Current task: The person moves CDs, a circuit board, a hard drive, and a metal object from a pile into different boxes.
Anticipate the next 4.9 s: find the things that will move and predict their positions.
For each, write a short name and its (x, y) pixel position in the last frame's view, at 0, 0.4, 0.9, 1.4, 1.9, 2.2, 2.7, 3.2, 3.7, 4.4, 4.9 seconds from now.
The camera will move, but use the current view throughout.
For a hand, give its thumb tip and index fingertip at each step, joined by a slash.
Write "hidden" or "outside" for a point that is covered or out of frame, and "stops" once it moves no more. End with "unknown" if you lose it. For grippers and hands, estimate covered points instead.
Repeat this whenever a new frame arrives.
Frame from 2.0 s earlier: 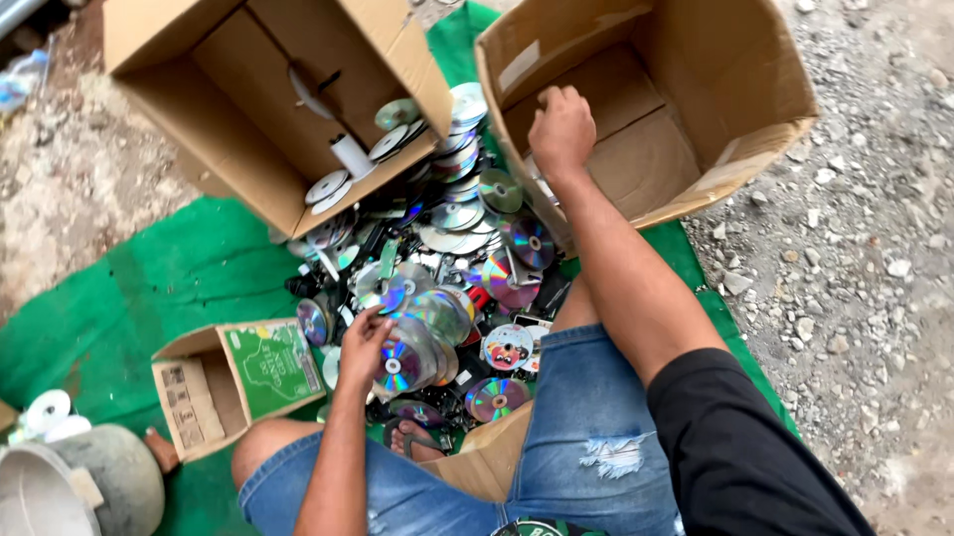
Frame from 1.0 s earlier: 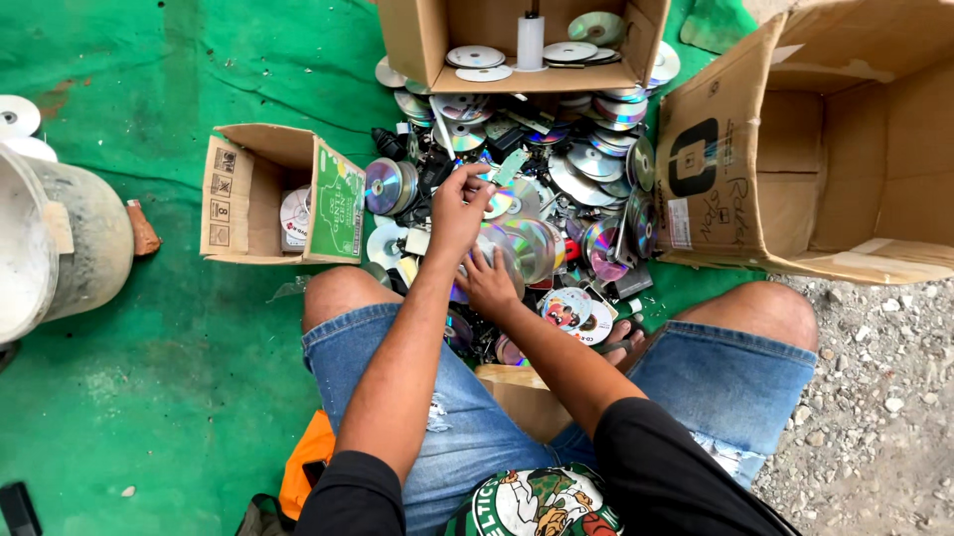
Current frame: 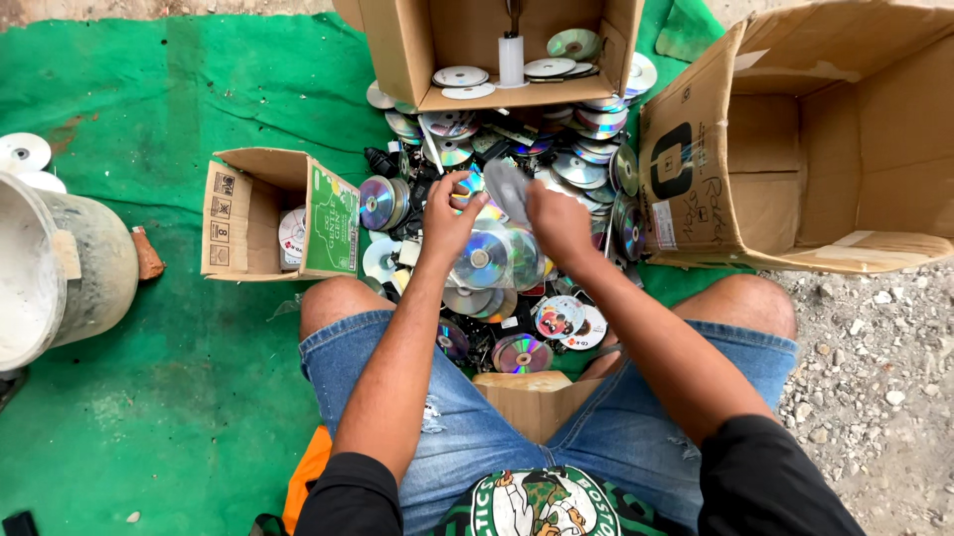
white DVD with purple print: (507, 189) (539, 196) (528, 187) (529, 185) (488, 177) (460, 123) (459, 76) stops
yellow CD: hidden hidden hidden hidden hidden hidden hidden hidden hidden (532, 187) (538, 209)
thin metal tool: hidden hidden hidden hidden (550, 212) (541, 204) (530, 200) (542, 205) hidden hidden hidden
left hand: (484, 197)/(467, 177) (514, 209)/(511, 188) (504, 202)/(502, 183) (506, 191)/(508, 188) (465, 196)/(465, 191) (449, 142)/(441, 140) (458, 144)/(454, 142) (470, 199)/(458, 181) (490, 162)/(489, 160) (500, 213)/(480, 183) (498, 202)/(505, 204)
right hand: (526, 195)/(536, 205) (581, 203)/(569, 211) (574, 187)/(557, 187) (565, 189)/(560, 172) (563, 201)/(561, 184) (557, 206)/(553, 192) (549, 211)/(543, 198) (558, 213)/(552, 198) (568, 183)/(552, 190) (564, 192)/(551, 184) (557, 202)/(558, 201)

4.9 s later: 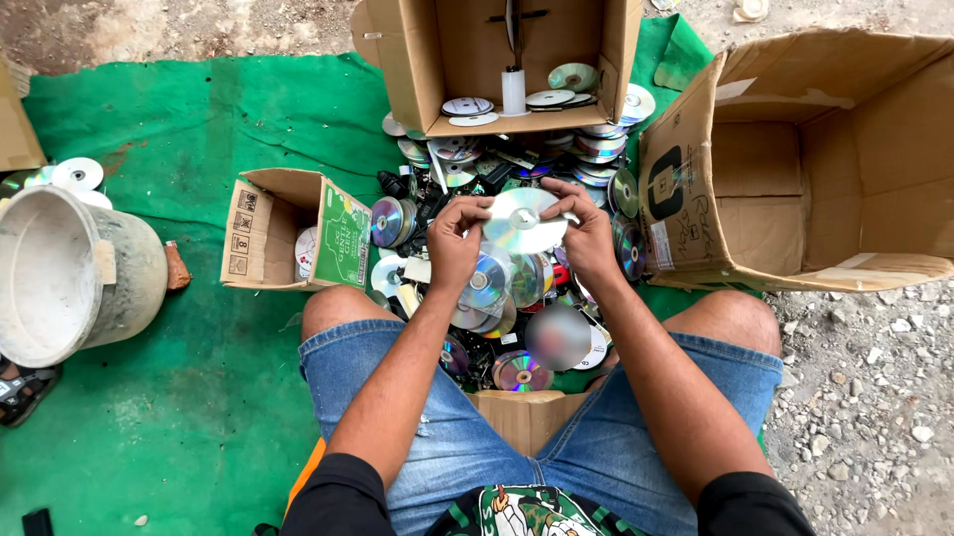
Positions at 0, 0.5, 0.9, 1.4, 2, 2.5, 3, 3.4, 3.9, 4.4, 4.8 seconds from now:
yellow CD: (523, 220) (518, 196) (518, 196) (510, 204) (267, 236) (300, 246) stops
silver CD with yellow lettering: hidden hidden hidden hidden hidden hidden hidden hidden hidden (532, 169) (516, 195)
left hand: (487, 215)/(491, 216) (488, 216)/(484, 206) (487, 217)/(484, 201) (488, 214)/(484, 207) (269, 258)/(261, 254) (286, 249)/(268, 241) (438, 192)/(431, 169) (504, 264)/(505, 250) (492, 245)/(493, 249) (510, 173)/(518, 182) (488, 226)/(473, 202)
right hand: (540, 214)/(541, 213) (543, 209)/(546, 193) (542, 210)/(545, 195) (540, 212)/(545, 189) (555, 227)/(552, 215) (559, 233)/(557, 224) (545, 238)/(545, 227) (562, 218)/(561, 202) (571, 201)/(567, 185) (578, 184)/(561, 199) (549, 206)/(545, 184)

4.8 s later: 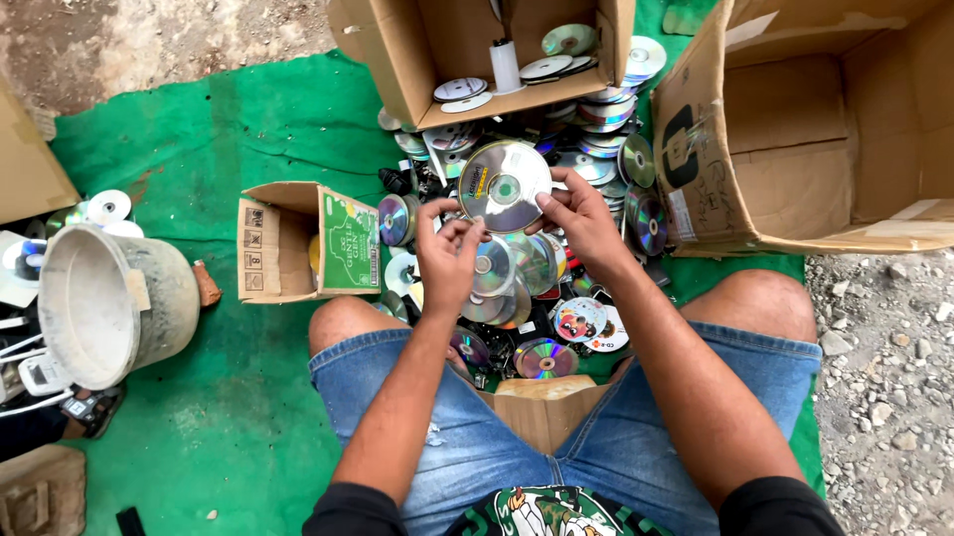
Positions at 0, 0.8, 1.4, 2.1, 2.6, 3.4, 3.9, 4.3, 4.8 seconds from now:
silver CD with yellow lettering: (505, 188) (515, 211) (506, 184) (565, 117) (549, 94) stops
gold CD with red mark: hidden hidden hidden hidden hidden hidden (531, 220) (510, 215) (512, 211)
left hand: (477, 226)/(458, 203) (483, 205)/(481, 208) (472, 197)/(473, 198) (516, 268)/(510, 246) (516, 276)/(511, 254) (507, 272)/(501, 251) (512, 239)/(498, 209) (474, 226)/(479, 203) (475, 212)/(485, 212)
right hand: (540, 198)/(534, 173) (532, 204)/(537, 200) (533, 203)/(535, 184) (577, 133)/(585, 128) (571, 146)/(576, 133) (598, 262)/(605, 248) (560, 229)/(561, 206) (539, 226)/(543, 204) (555, 215)/(542, 213)

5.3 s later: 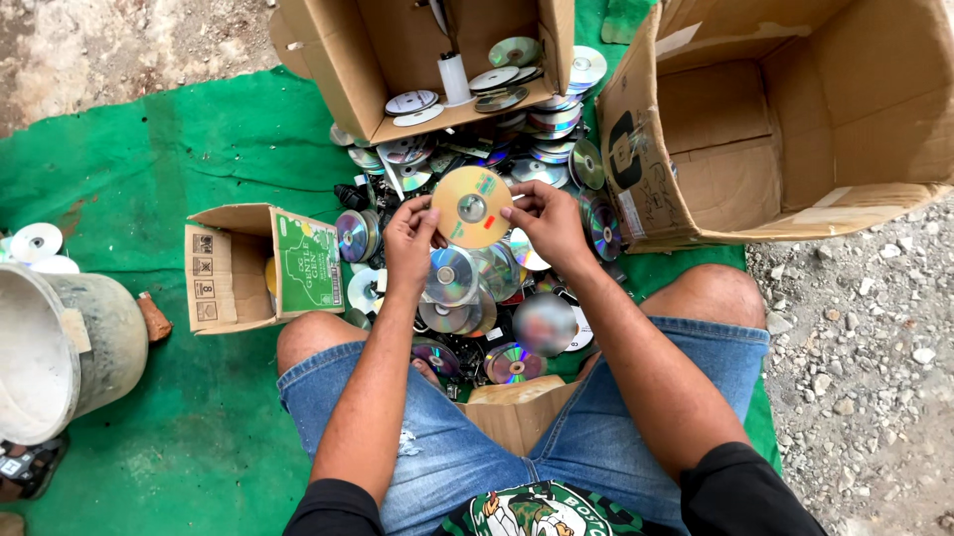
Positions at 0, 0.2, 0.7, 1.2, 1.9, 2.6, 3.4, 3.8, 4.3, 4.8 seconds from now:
gold CD with red mark: (471, 207) (530, 129) (691, 151) (659, 162) (674, 165) hidden hidden hidden hidden hidden
pale blue picture disc: hidden hidden hidden hidden hidden (506, 183) (478, 197) (487, 224) (466, 186) (413, 159)
left hand: (435, 211)/(434, 199) (429, 207)/(440, 203) (467, 254)/(466, 254) (481, 260)/(478, 260) (477, 240)/(473, 227) (443, 216)/(417, 197) (447, 228)/(439, 205) (444, 224)/(443, 231) (439, 217)/(432, 214) (403, 179)/(398, 176)
right hand: (504, 214)/(505, 192) (561, 159)/(568, 141) (716, 164)/(722, 166) (686, 180)/(682, 180) (540, 191)/(548, 166) (520, 186)/(525, 179) (497, 206)/(490, 199) (486, 220)/(489, 218) (490, 211)/(492, 189) (508, 203)/(504, 184)

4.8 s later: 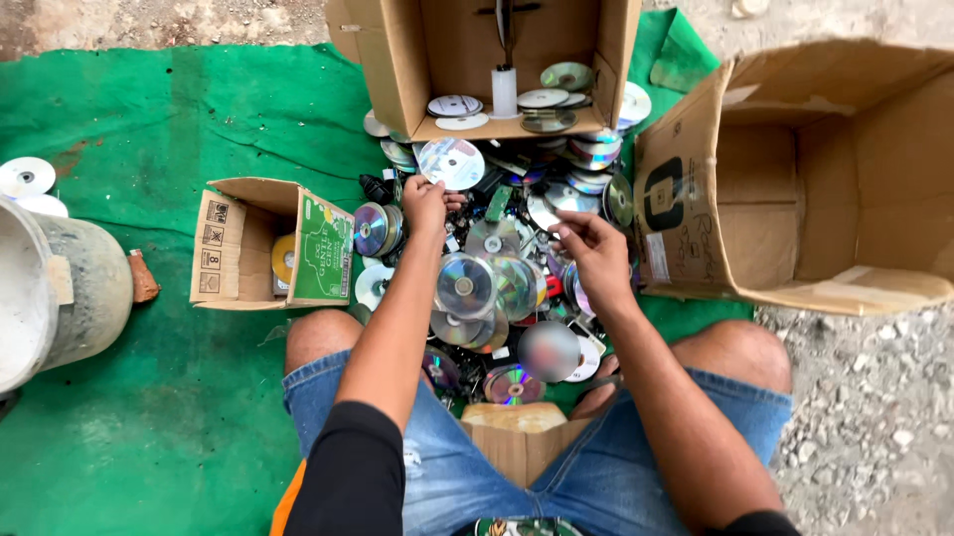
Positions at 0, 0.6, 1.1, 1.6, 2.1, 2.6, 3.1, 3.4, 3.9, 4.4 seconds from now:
pale blue picture disc: (450, 164) (453, 105) stops
small green circuit board: (498, 204) (498, 204) (503, 217) (510, 234) (508, 240) (508, 230) (334, 188) (269, 247) (276, 261) (282, 275)
thin metal tool: (534, 238) hidden hidden hidden hidden hidden hidden (562, 289) (560, 289) (577, 277)
left hand: (439, 182)/(433, 178) (455, 156)/(442, 160) (494, 201)/(491, 202) (491, 242)/(491, 240) (479, 241)/(497, 239) (505, 252)/(494, 216) (325, 215)/(309, 193) (276, 262)/(261, 249) (271, 248)/(259, 242) (454, 219)/(451, 206)
right hand: (560, 230)/(559, 210) (558, 230)/(555, 212) (558, 234)/(556, 215) (543, 224)/(538, 216) (542, 234)/(537, 226) (540, 238)/(542, 221) (540, 242)/(543, 222) (541, 245)/(543, 226) (540, 255)/(541, 238) (546, 291)/(546, 279)

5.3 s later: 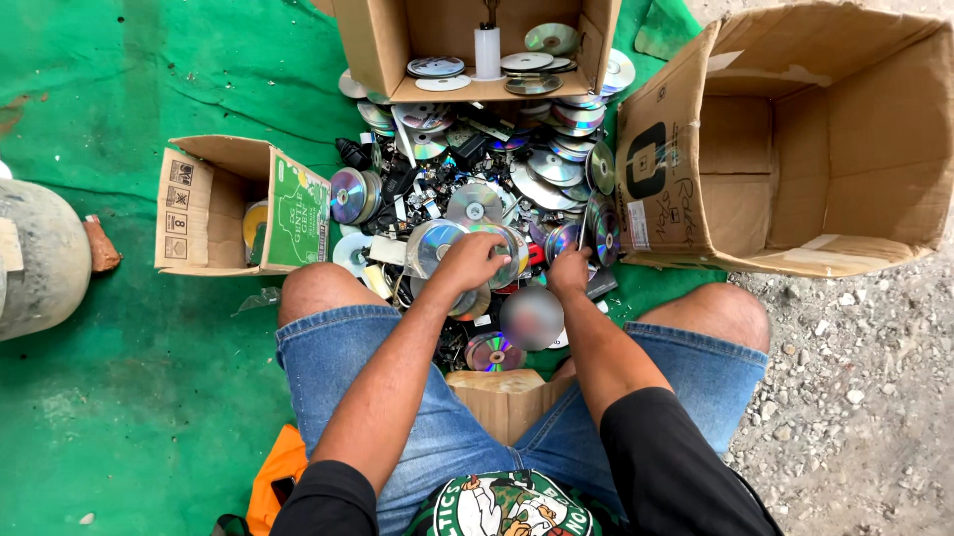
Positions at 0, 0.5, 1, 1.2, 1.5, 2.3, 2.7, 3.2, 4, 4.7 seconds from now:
white CD with red print: hidden (508, 208) (500, 183) (500, 178) (501, 175) (514, 175) (511, 174) (488, 168) (449, 80) (449, 80)
left hand: (508, 262)/(508, 250) (497, 216)/(469, 183) (469, 190)/(473, 172) (464, 185)/(465, 166) (463, 179)/(464, 165) (489, 191)/(483, 176) (484, 189)/(478, 173) (460, 194)/(458, 183) (456, 158)/(439, 147) (471, 165)/(468, 166)
right hand: (563, 262)/(575, 247) (543, 201)/(537, 190) (547, 183)/(541, 168) (542, 186)/(538, 172) (540, 185)/(539, 170) (546, 175)/(545, 161) (548, 177)/(550, 161) (541, 201)/(545, 178) (541, 206)/(539, 186) (535, 190)/(553, 188)

